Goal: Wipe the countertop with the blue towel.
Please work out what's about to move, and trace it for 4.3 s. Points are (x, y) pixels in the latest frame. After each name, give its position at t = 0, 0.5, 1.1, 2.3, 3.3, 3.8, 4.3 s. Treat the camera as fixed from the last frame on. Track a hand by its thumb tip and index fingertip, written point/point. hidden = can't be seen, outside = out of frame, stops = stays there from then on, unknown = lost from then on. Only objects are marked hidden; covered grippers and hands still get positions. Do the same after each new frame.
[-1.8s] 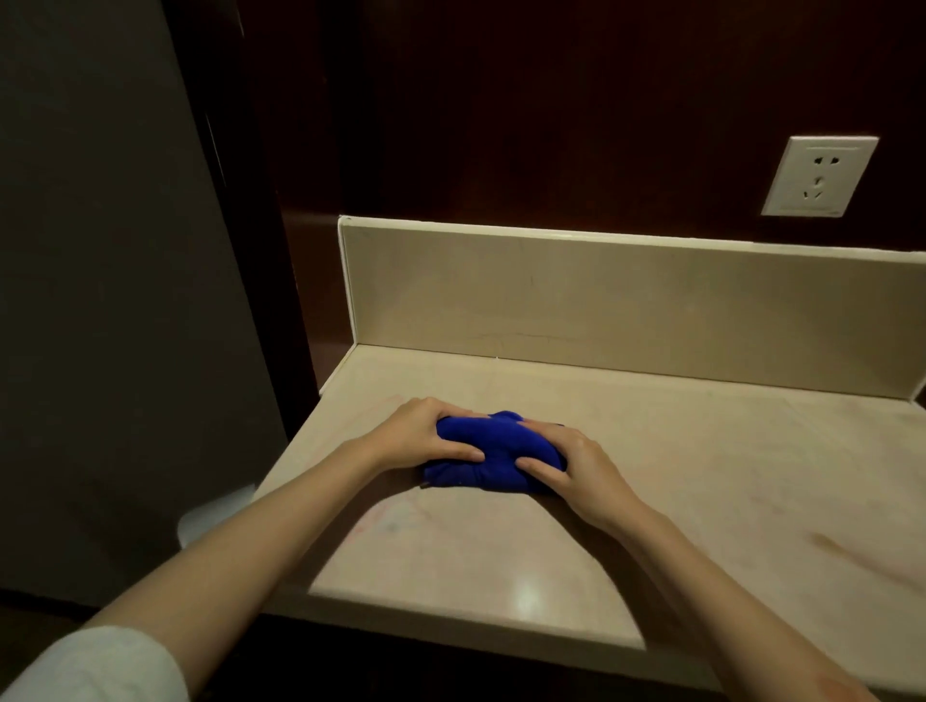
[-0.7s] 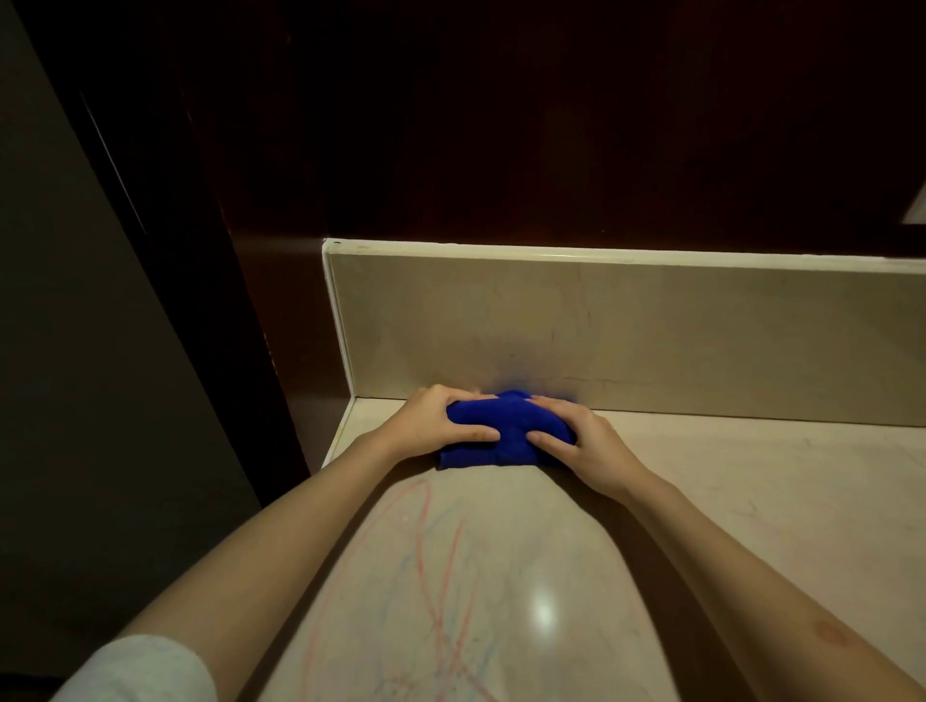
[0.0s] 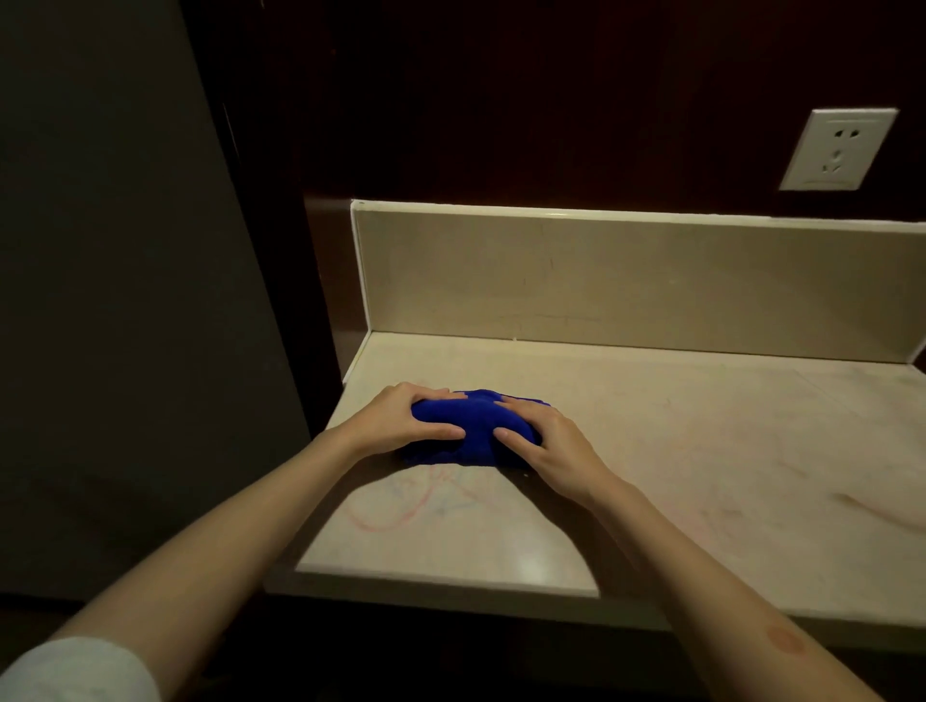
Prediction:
blue towel: (475, 428) (465, 552) (451, 484) (450, 347) (406, 490) (394, 548) (401, 470)
left hand: (465, 429)/(465, 406) (453, 565)/(459, 521) (435, 478)/(447, 441) (442, 347)/(445, 334) (387, 498)/(401, 460) (370, 570)/(389, 510) (382, 474)/(398, 438)
right hand: (499, 426)/(486, 407) (495, 556)/(482, 508) (475, 482)/(462, 446) (462, 349)/(459, 328) (430, 506)/(419, 457) (416, 574)/(410, 507) (420, 480)/(410, 442)

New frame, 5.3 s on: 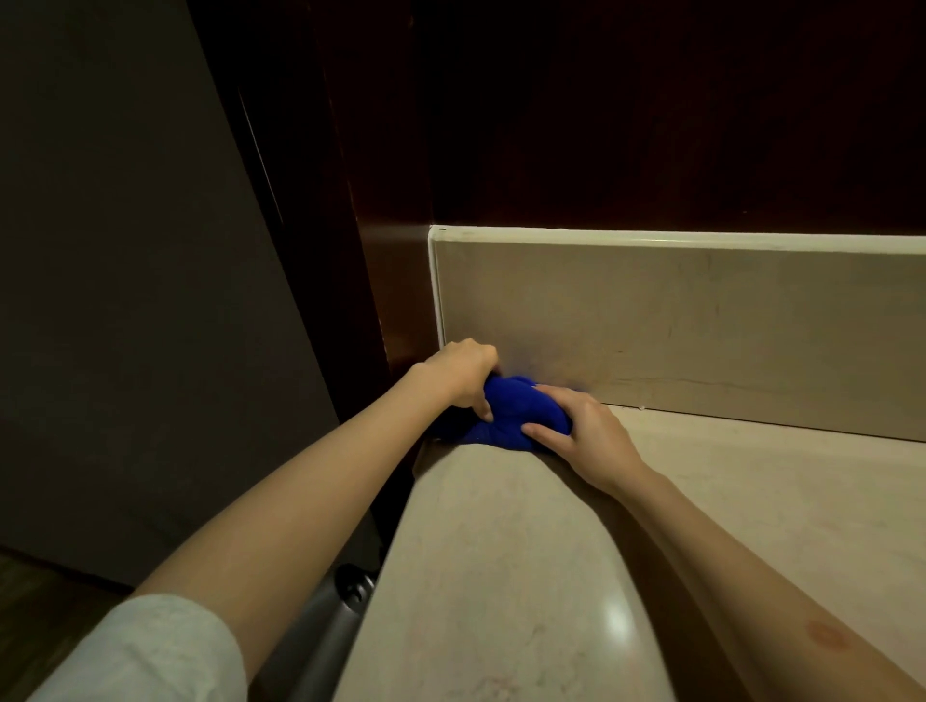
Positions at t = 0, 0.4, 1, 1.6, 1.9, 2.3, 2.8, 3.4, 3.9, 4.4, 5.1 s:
blue towel: (512, 412) (509, 424) (474, 593) outside outside (484, 662) (509, 479) (509, 415) (586, 429) (738, 448) (845, 467)
left hand: (492, 415)/(499, 377) (488, 435)/(505, 403) (448, 625)/(472, 556) outside outside (465, 661)/(489, 597) (493, 476)/(507, 441) (496, 422)/(505, 383) (577, 440)/(565, 391) (734, 466)/(715, 402) (834, 485)/(816, 415)
right hand: (521, 422)/(524, 386) (523, 438)/(523, 397) (501, 628)/(488, 561) outside outside (522, 699)/(509, 636) (533, 488)/(525, 449) (526, 421)/(520, 390) (609, 442)/(595, 399) (774, 465)/(754, 413) (880, 488)/(859, 435)

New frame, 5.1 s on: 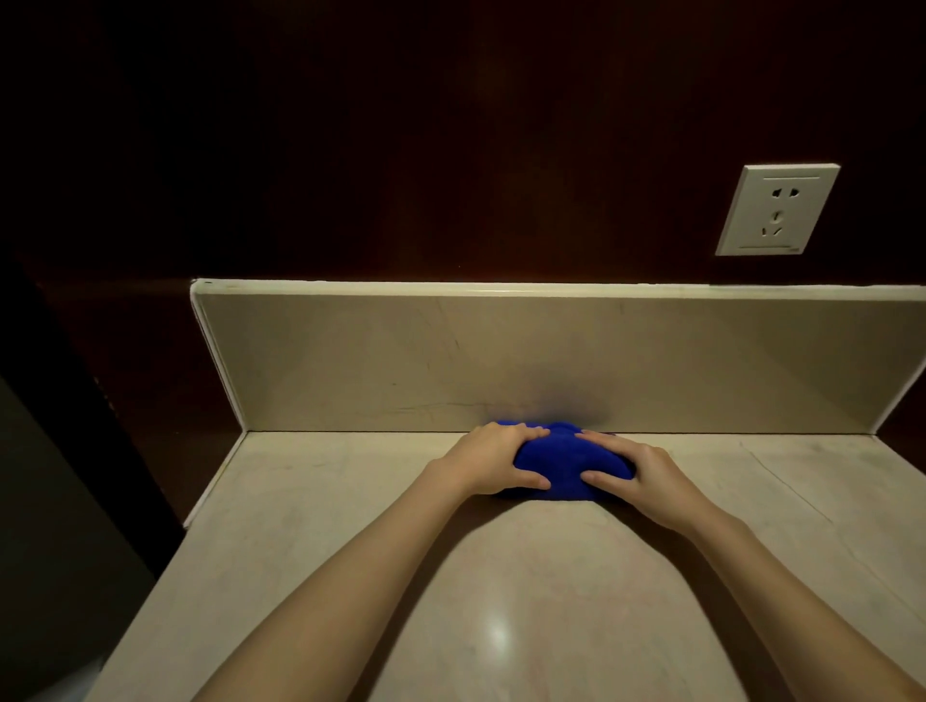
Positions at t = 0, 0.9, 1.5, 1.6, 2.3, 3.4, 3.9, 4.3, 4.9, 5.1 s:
blue towel: (563, 462) (340, 474) (294, 483) (300, 486) (508, 494) (528, 504) (354, 510) (245, 533) (260, 542) (286, 545)
left hand: (551, 478)/(547, 422) (314, 492)/(332, 439) (274, 500)/(292, 442) (281, 501)/(300, 444) (499, 506)/(500, 450) (511, 510)/(522, 464) (328, 522)/(347, 474) (222, 545)/(247, 483) (245, 554)/(262, 498) (274, 560)/(284, 501)
right hand: (582, 474)/(574, 434) (351, 483)/(353, 439) (307, 490)/(308, 451) (312, 494)/(312, 454) (533, 508)/(522, 462) (549, 516)/(544, 468) (364, 520)/(365, 474) (259, 539)/(260, 491) (279, 549)/(281, 492) (310, 556)/(306, 498)

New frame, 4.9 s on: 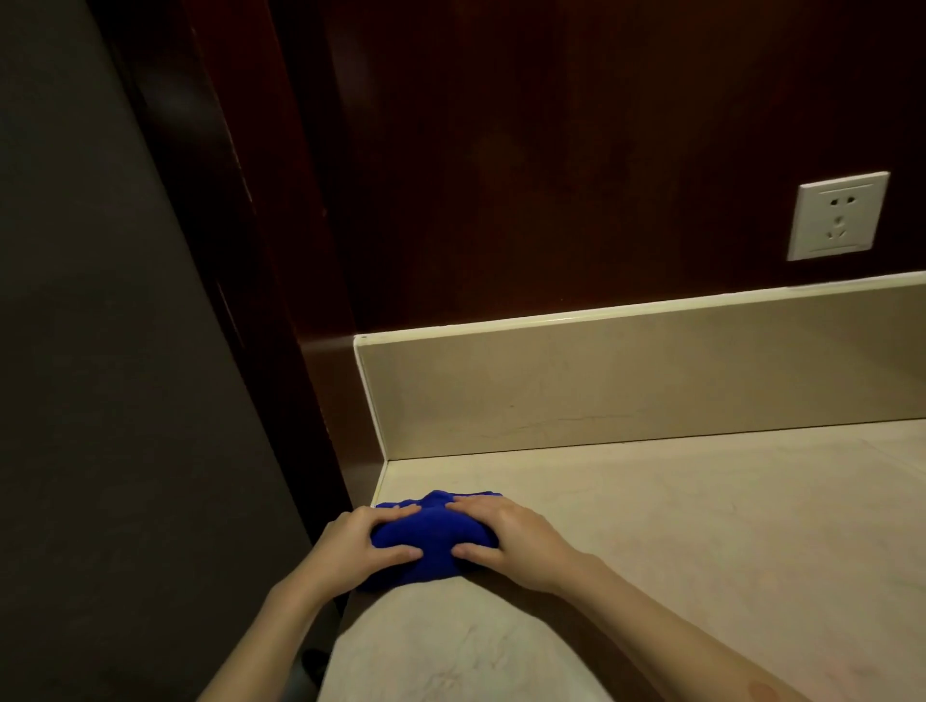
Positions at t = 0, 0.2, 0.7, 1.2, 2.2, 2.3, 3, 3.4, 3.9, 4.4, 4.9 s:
blue towel: (433, 538) (455, 540) (584, 538) (720, 548) (540, 557) (483, 564) (373, 594) (397, 599) (555, 603) (743, 610) (847, 623)
left hand: (424, 548)/(424, 506) (448, 551)/(443, 507) (572, 547)/(554, 502) (710, 560)/(683, 500) (516, 569)/(522, 515) (467, 577)/(477, 521) (352, 620)/(361, 550) (380, 626)/(383, 549) (540, 624)/(532, 541) (734, 628)/(708, 540) (832, 641)/(802, 549)
right hand: (453, 540)/(443, 496) (480, 545)/(465, 500) (610, 543)/(584, 499) (752, 561)/(719, 508) (557, 572)/(544, 515) (505, 577)/(495, 520) (392, 606)/(382, 547) (418, 616)/(405, 552) (586, 625)/(556, 552) (791, 637)/(746, 557) (899, 654)/(848, 571)

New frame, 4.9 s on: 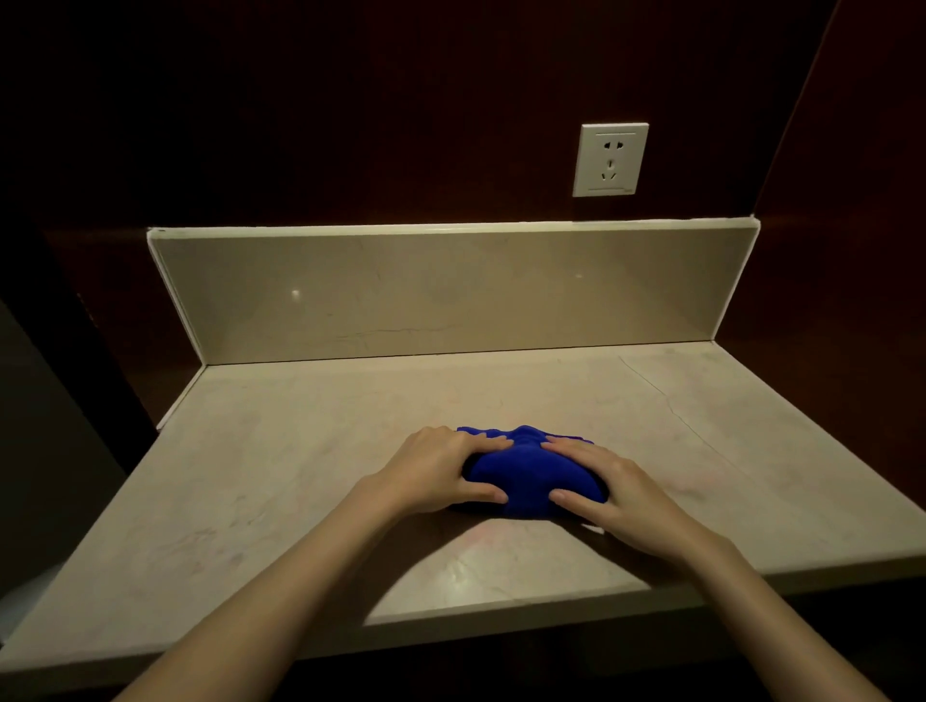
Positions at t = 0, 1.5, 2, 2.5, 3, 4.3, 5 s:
blue towel: (528, 473) (51, 597) (146, 611) (446, 570) (548, 549) (503, 363) (608, 358)
left hand: (512, 485)/(518, 426) (17, 634)/(61, 540) (90, 676)/(158, 553) (439, 605)/(442, 511) (528, 570)/(528, 495) (494, 365)/(490, 340) (607, 366)/(591, 335)
right hand: (551, 490)/(540, 438) (45, 628)/(70, 539) (167, 645)/(173, 557) (480, 606)/(461, 526) (587, 581)/(553, 506) (518, 362)/(509, 338) (626, 359)/(614, 335)

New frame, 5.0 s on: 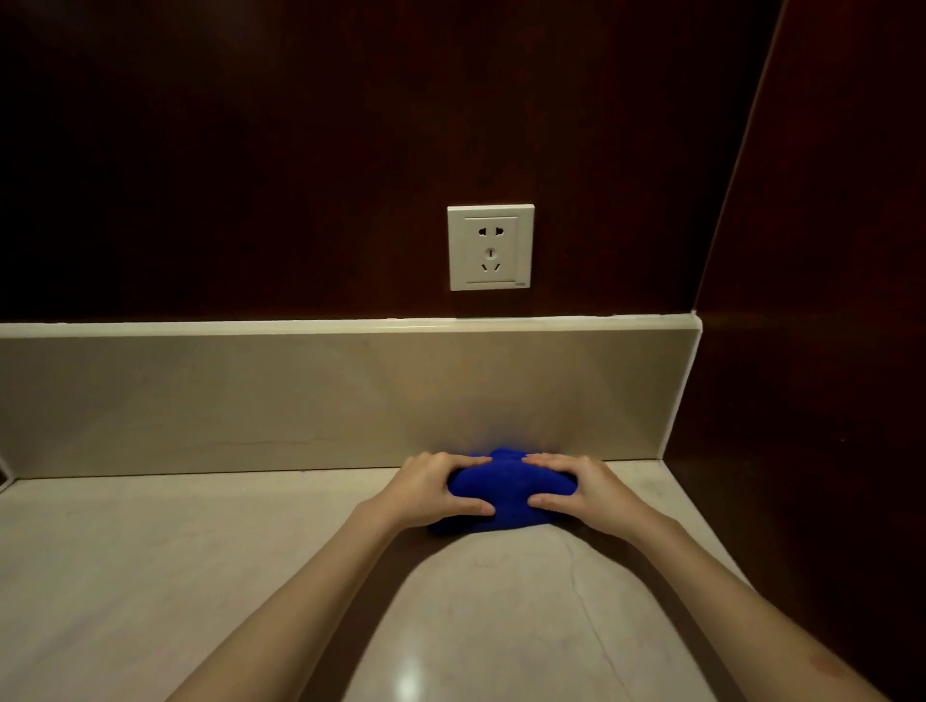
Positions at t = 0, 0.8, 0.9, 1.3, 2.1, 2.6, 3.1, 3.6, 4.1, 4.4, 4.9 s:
blue towel: (506, 492) (619, 488) (619, 487) (583, 496) (366, 543) (459, 538) (638, 537) (648, 538) (564, 558) (460, 584) (386, 619)
left hand: (497, 508)/(492, 454) (613, 511)/(605, 449) (612, 509)/(604, 449) (563, 517)/(563, 456) (339, 573)/(356, 497) (440, 565)/(448, 490) (628, 558)/(628, 489) (631, 555)/(631, 490) (540, 586)/(547, 512) (438, 615)/(455, 531) (359, 658)/(382, 557)
right hand: (525, 497)/(520, 457) (647, 496)/(636, 456) (647, 496)/(634, 455) (604, 507)/(589, 472) (391, 553)/(392, 522) (488, 549)/(472, 514) (678, 552)/(659, 515) (686, 556)/(658, 506) (576, 583)/(573, 531) (463, 604)/(483, 549) (413, 644)/(414, 574)

